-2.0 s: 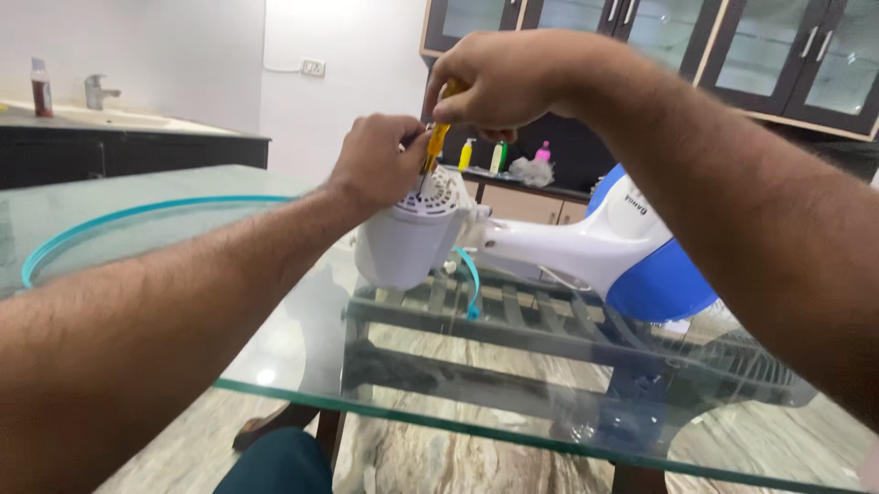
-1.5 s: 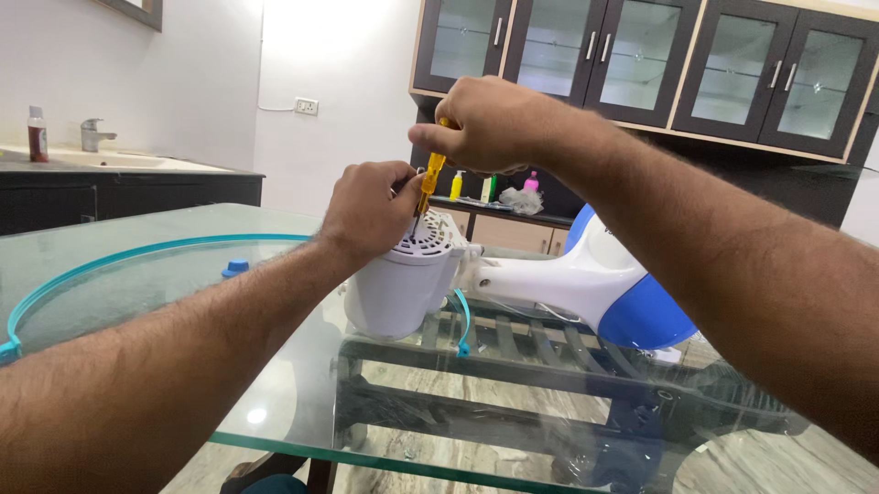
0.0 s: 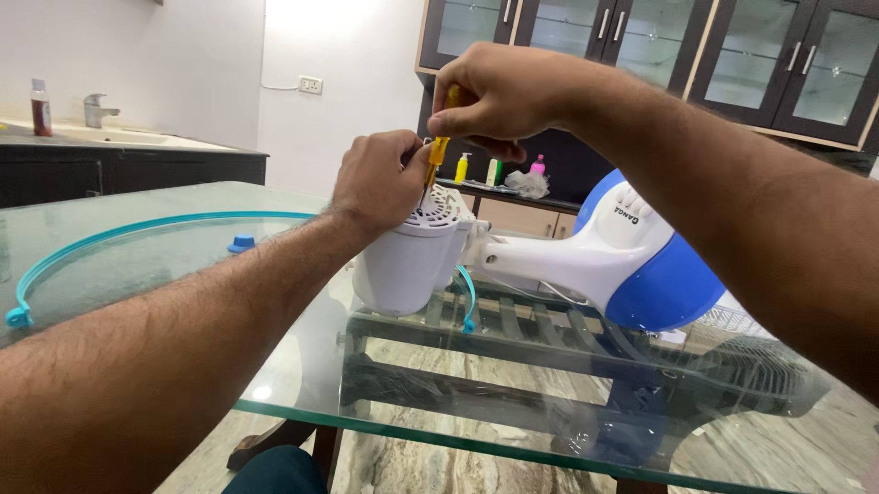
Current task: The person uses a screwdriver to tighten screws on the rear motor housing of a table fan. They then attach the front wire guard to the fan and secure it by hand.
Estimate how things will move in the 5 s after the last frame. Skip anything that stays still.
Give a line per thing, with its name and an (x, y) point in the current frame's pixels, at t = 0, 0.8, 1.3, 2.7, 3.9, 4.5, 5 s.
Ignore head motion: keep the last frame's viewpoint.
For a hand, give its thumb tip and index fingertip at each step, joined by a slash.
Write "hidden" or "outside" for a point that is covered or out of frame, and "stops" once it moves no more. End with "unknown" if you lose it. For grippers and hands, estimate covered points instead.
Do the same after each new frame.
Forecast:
yellow screwdriver: (438, 150) (437, 148) (430, 150) (435, 160) (435, 160) (432, 156) (540, 215)
right hand: (437, 127)/(456, 131) (432, 121)/(471, 124) (428, 132)/(434, 118) (428, 142)/(463, 159) (430, 143)/(463, 156) (428, 143)/(468, 151) (566, 220)/(567, 222)

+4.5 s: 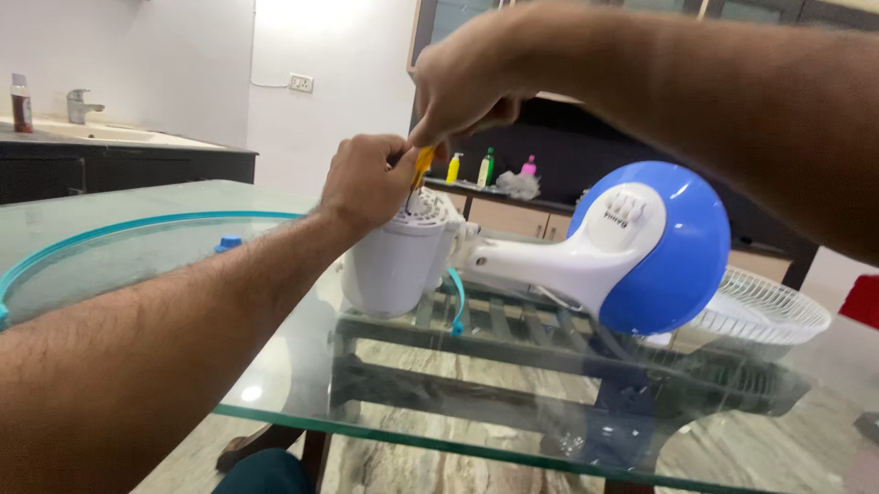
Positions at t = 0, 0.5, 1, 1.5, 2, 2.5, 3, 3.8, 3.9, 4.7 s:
yellow screwdriver: (424, 159) (535, 227) (522, 316) (502, 325) stops
left hand: (418, 150)/(416, 165) (423, 160)/(414, 183) (414, 174)/(401, 181) (412, 170)/(402, 180) (412, 172)/(403, 176) (410, 172)/(401, 180) (410, 171)/(401, 177) (409, 171)/(400, 177) (410, 173)/(400, 177) (414, 160)/(407, 172)
right hand: (421, 145)/(461, 155) (558, 226)/(559, 228) (525, 321)/(526, 307) (506, 335)/(508, 312) (635, 347)/(647, 329) (668, 343)/(656, 331) (663, 346)/(645, 337) (632, 347)/(637, 340) (631, 346)/(635, 340) (647, 331)/(651, 333)

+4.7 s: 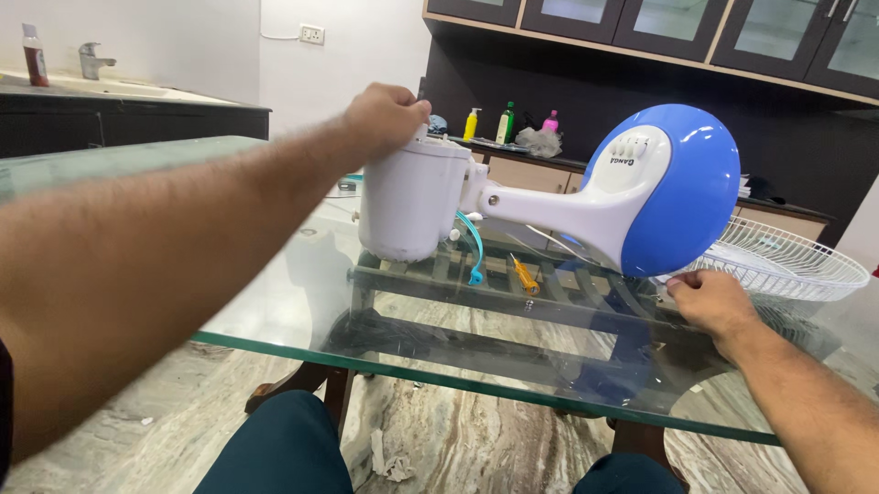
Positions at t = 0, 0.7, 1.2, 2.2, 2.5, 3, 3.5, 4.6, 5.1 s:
white and blue table fan: (560, 213) (563, 214) (573, 219) (568, 213) (595, 210) (589, 208) (586, 207) (586, 209) (577, 212)
left hand: (431, 103)/(424, 117) (435, 88)/(429, 115) (445, 114)/(424, 132) (438, 127)/(418, 145) (448, 138)/(418, 128) (452, 140)/(427, 128) (449, 137)/(430, 148) (436, 133)/(425, 147) (433, 131)/(423, 147)
right hand: (668, 283)/(672, 286) (700, 236)/(698, 253) (663, 241)/(658, 250) (608, 193)/(606, 204) (509, 108)/(502, 119) (489, 97)/(483, 108) (470, 102)/(471, 119) (517, 132)/(522, 151) (508, 136)/(514, 152)

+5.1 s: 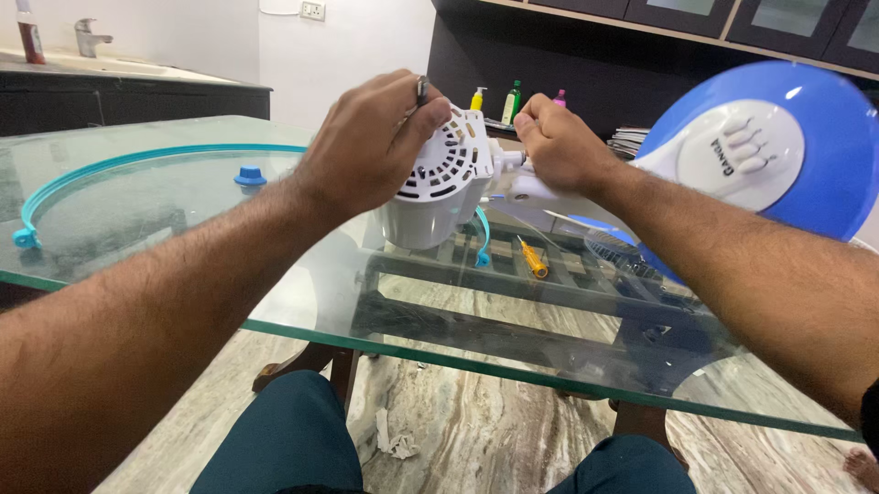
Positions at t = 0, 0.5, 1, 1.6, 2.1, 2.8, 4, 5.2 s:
white and blue table fan: (588, 195) (581, 199) (600, 191) (600, 194) (598, 194) (573, 201) (563, 204) (609, 188)
left hand: (442, 109)/(431, 126) (446, 98)/(416, 123) (454, 110)/(435, 136) (456, 141)/(438, 122) (456, 173)/(444, 108) (440, 118)/(430, 122) (442, 121)/(431, 130) (454, 131)/(441, 137)
right hand: (518, 116)/(523, 133) (521, 79)/(523, 94) (488, 80)/(484, 95) (498, 100)/(499, 113) (499, 103)/(499, 116) (488, 76)/(487, 85) (524, 103)/(520, 114) (519, 106)/(513, 126)

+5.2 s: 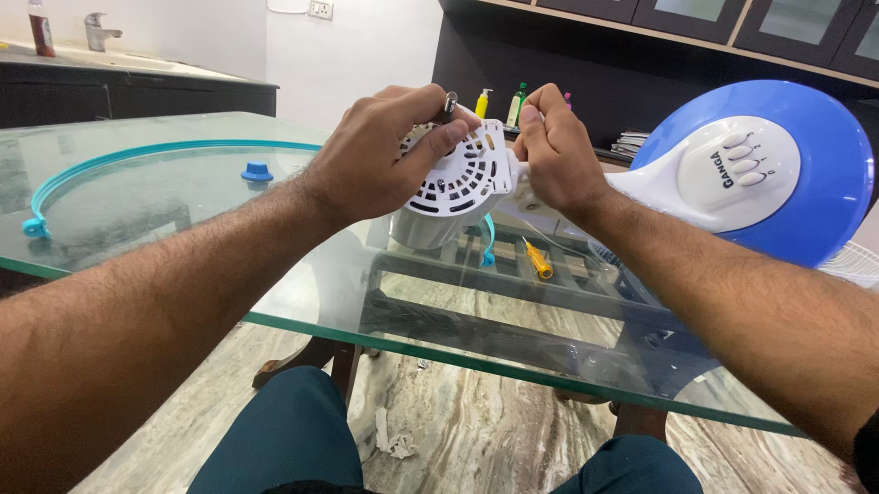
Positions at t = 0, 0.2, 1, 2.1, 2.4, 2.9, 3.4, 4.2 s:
white and blue table fan: (618, 189) (618, 188) (591, 199) (574, 209) stops
small metal screw: hidden hidden (482, 112) hidden hidden hidden (467, 145) (471, 150)
right hand: (529, 106)/(522, 125) (531, 105)/(522, 124) (492, 113)/(490, 104) (468, 147)/(471, 131) (467, 149)/(469, 137) (468, 150)/(471, 137) (471, 151)/(476, 146) (473, 155)/(473, 149)

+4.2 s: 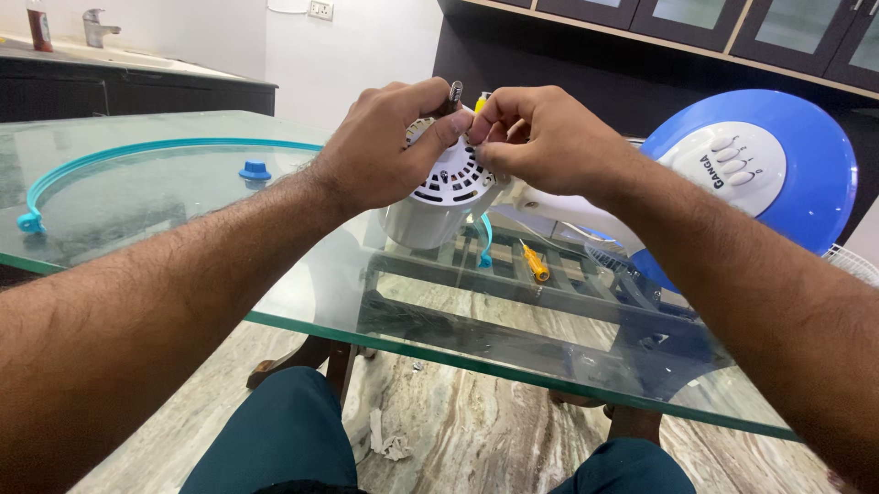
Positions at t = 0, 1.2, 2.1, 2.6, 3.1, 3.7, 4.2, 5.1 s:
right hand: (478, 154)/(478, 148) (486, 133)/(484, 134) (480, 149)/(477, 146) (473, 151)/(477, 138) (471, 150)/(479, 147) (464, 153)/(480, 147) (474, 157)/(482, 152) (472, 152)/(475, 146)

